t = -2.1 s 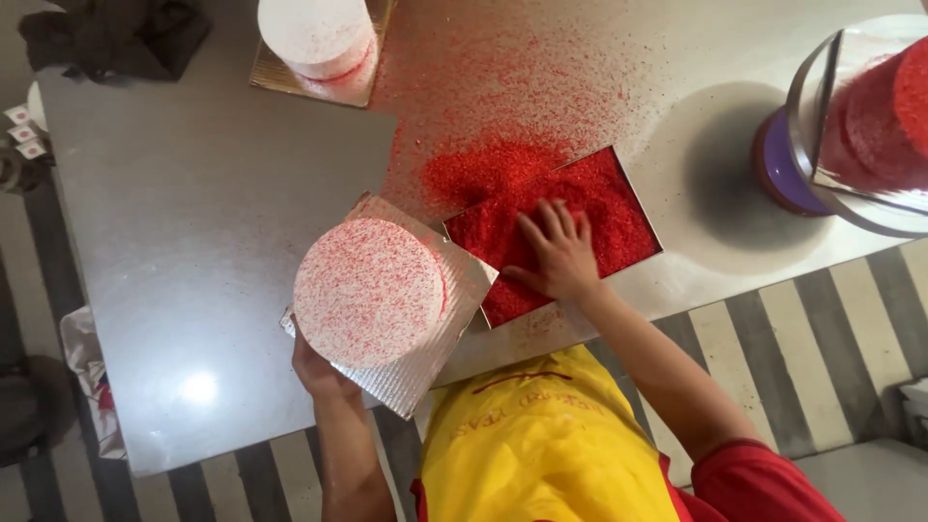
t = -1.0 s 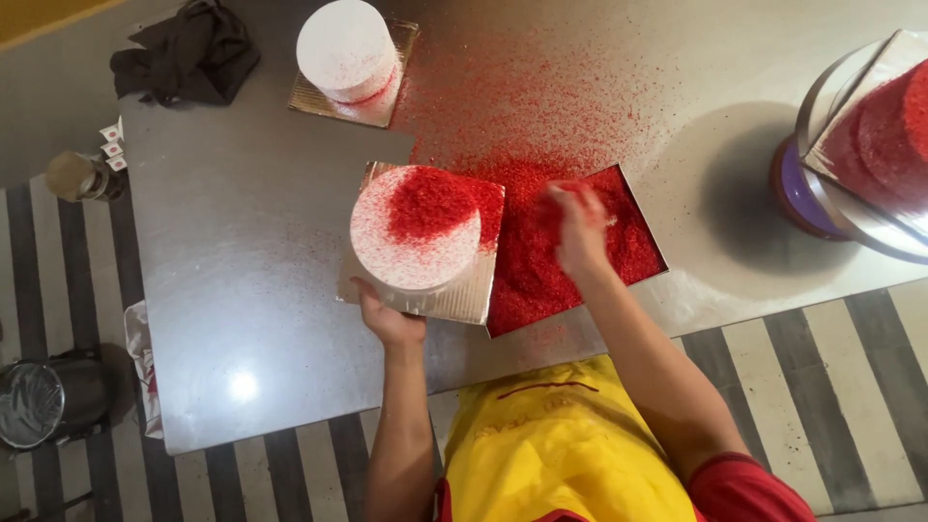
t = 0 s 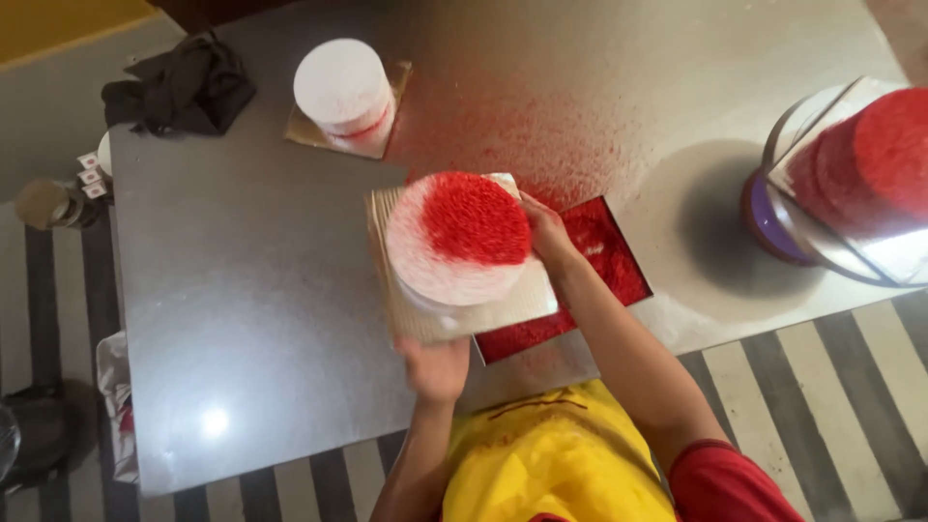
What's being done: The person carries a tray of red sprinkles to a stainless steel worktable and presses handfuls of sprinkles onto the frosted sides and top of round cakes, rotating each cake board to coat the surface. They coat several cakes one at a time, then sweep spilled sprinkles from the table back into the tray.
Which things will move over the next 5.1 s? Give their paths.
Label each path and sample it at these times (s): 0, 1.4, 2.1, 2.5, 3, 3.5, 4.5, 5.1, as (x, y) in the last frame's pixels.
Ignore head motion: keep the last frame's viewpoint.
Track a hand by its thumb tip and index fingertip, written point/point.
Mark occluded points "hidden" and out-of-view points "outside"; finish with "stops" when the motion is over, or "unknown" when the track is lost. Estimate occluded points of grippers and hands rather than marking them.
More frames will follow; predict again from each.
round frosted cake on square foil board: (458, 246) (416, 280) (436, 271) (436, 266) (512, 318) (422, 309) (413, 284) (426, 275)
left hand: (388, 335)/(400, 289) (342, 309)/(368, 277) (360, 315)/(370, 274) (371, 333)/(370, 298) (403, 320)/(446, 294) (346, 324)/(373, 296) (347, 328)/(367, 294) (350, 332)/(357, 292)
right hand: (519, 195)/(497, 190) (497, 327)/(493, 283) (527, 259)/(510, 234) (525, 252)/(516, 234) (527, 219)/(519, 221) (536, 289)/(534, 266) (559, 259)/(556, 252) (517, 260)/(505, 239)

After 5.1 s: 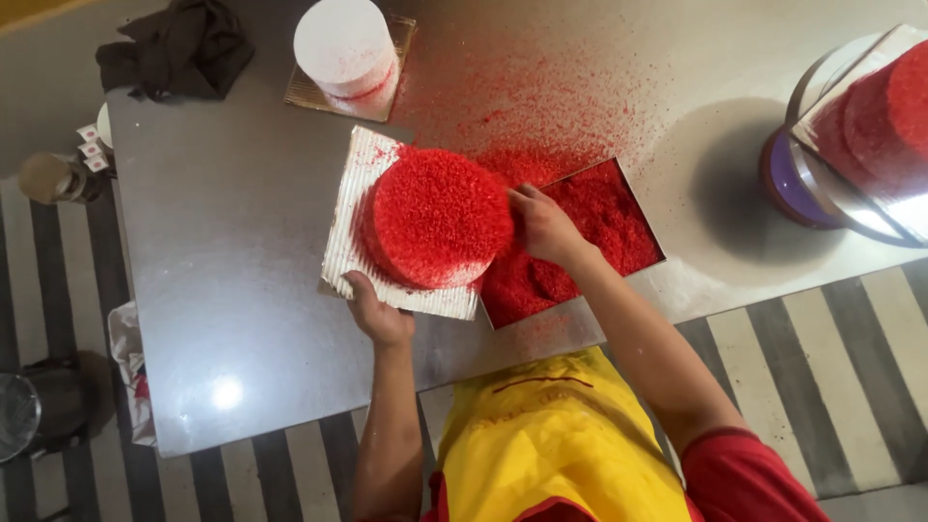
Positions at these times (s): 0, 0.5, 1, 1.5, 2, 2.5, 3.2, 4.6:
round frosted cake on square foil board: (428, 222) (472, 233) (469, 275) (434, 257) (436, 247) (422, 234) (448, 225) (512, 209)
left hand: (350, 279)/(356, 240) (391, 312)/(414, 264) (396, 277)/(423, 257) (368, 272)/(387, 248) (366, 269)/(386, 244) (360, 276)/(385, 240) (386, 282)/(385, 245) (460, 275)/(446, 255)
right hand: (522, 209)/(510, 187) (536, 167)/(522, 162) (543, 217)/(539, 188) (544, 252)/(536, 229) (555, 226)/(594, 180) (586, 197)/(583, 193) (543, 198)/(535, 185) (639, 99)/(616, 86)

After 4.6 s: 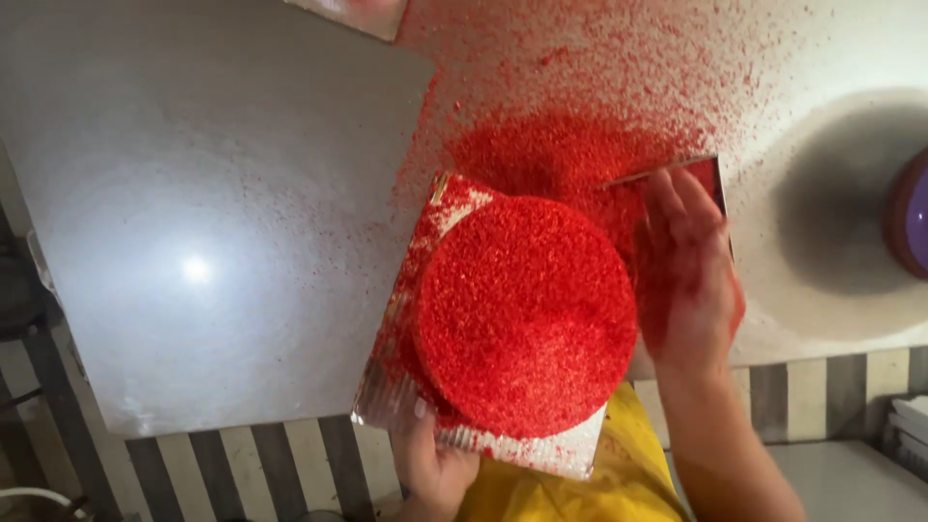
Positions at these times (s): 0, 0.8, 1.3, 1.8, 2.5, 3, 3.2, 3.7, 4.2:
round frosted cake on square foil board: (515, 319) (482, 329) hidden hidden (380, 325) (380, 319) (376, 318) (416, 405) (491, 321)
left hand: (446, 416)/(427, 395) (446, 424)/(406, 417) unknown
right hand: (726, 224)/(678, 173) (656, 258)/(620, 200) (625, 253)/(604, 204) (569, 309)/(563, 274) (571, 275)/(556, 257) (599, 234)/(542, 204) (612, 237)/(561, 214) (581, 375)/(546, 365) (623, 314)/(594, 273)

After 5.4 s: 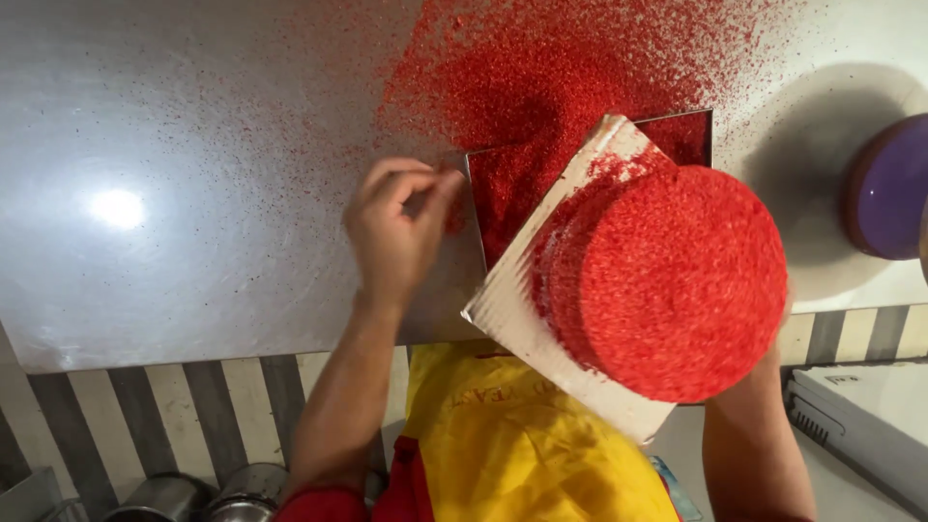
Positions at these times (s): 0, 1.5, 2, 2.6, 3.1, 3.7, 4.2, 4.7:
round frosted cake on square foil board: (650, 283) (630, 333) (625, 255) (521, 241) (495, 222) (506, 211) (616, 260) (626, 351)
left hand: (465, 203)/(453, 178) (496, 189)/(515, 206) (502, 332)/(511, 300) (427, 339)/(420, 284) (421, 339)/(411, 258) (427, 333)/(424, 253) (520, 371)/(513, 297) (508, 311)/(505, 290)
right hand: (755, 261)/(717, 224) (653, 211)/(637, 208) (773, 187)/(676, 173) (710, 173)/(639, 131) (745, 182)/(664, 129) (739, 172)/(654, 120) (661, 299)/(677, 278) (735, 328)/(707, 284)

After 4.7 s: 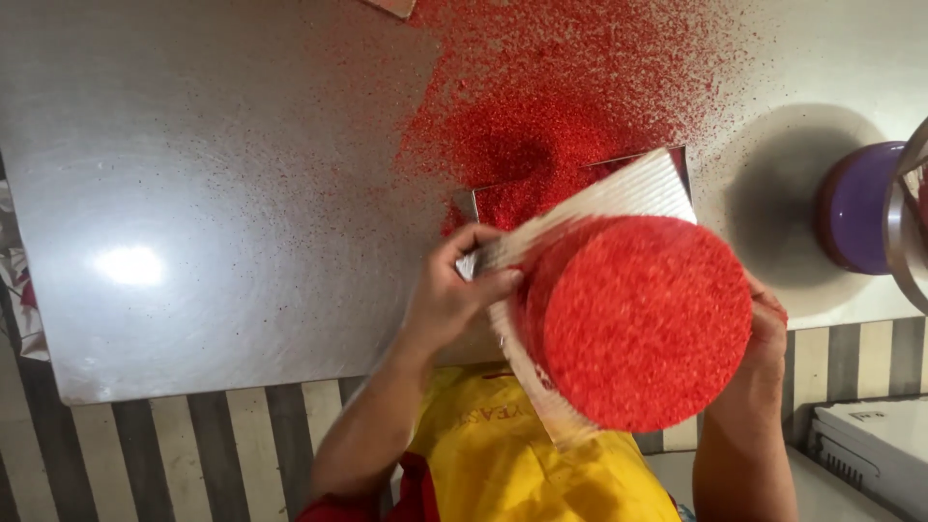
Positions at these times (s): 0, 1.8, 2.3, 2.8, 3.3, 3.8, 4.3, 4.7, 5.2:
round frosted cake on square foil board: (631, 315) outside outside hidden hidden hidden hidden hidden hidden
round frosted cake on square foil board: (392, 6) (392, 6) (392, 6) (392, 6) outside outside (325, 279) (361, 364) (436, 344)
right hand: (734, 291)/(706, 251) outside outside unknown

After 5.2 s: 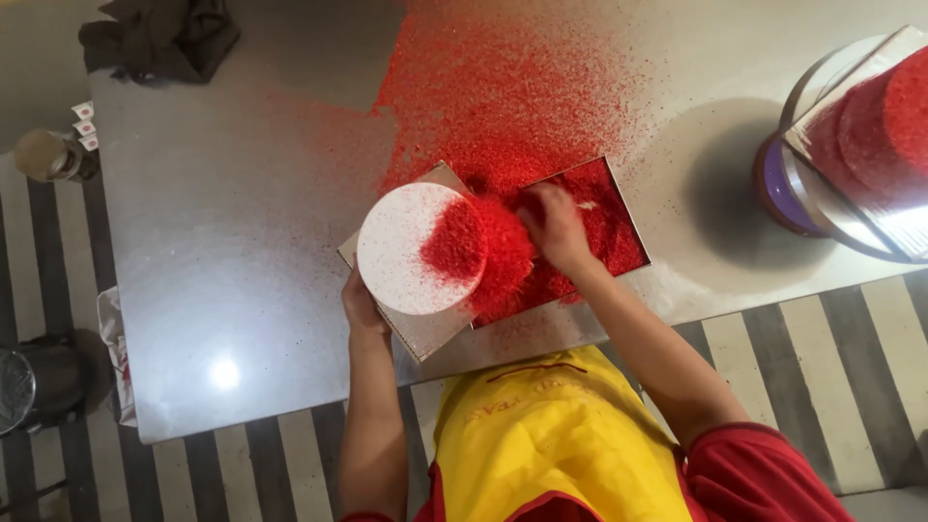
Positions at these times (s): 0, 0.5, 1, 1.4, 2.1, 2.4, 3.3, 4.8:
round frosted cake on square foil board: (423, 255) (409, 236) (427, 208) (416, 186) (450, 247) (431, 238) (429, 244) (471, 210)
left hand: (356, 255)/(381, 238) (341, 264)/(366, 238) (350, 250)/(366, 221) (347, 253)/(371, 227) (376, 268)/(398, 244) (355, 263)/(374, 236) (355, 253)/(380, 231) (391, 276)/(402, 241)
right hand: (534, 211)/(524, 191) (543, 218)/(540, 199) (528, 202)/(511, 178) (517, 186)/(501, 167) (520, 185)/(520, 169) (531, 248)/(517, 212) (541, 215)/(579, 164) (551, 172)/(525, 172)

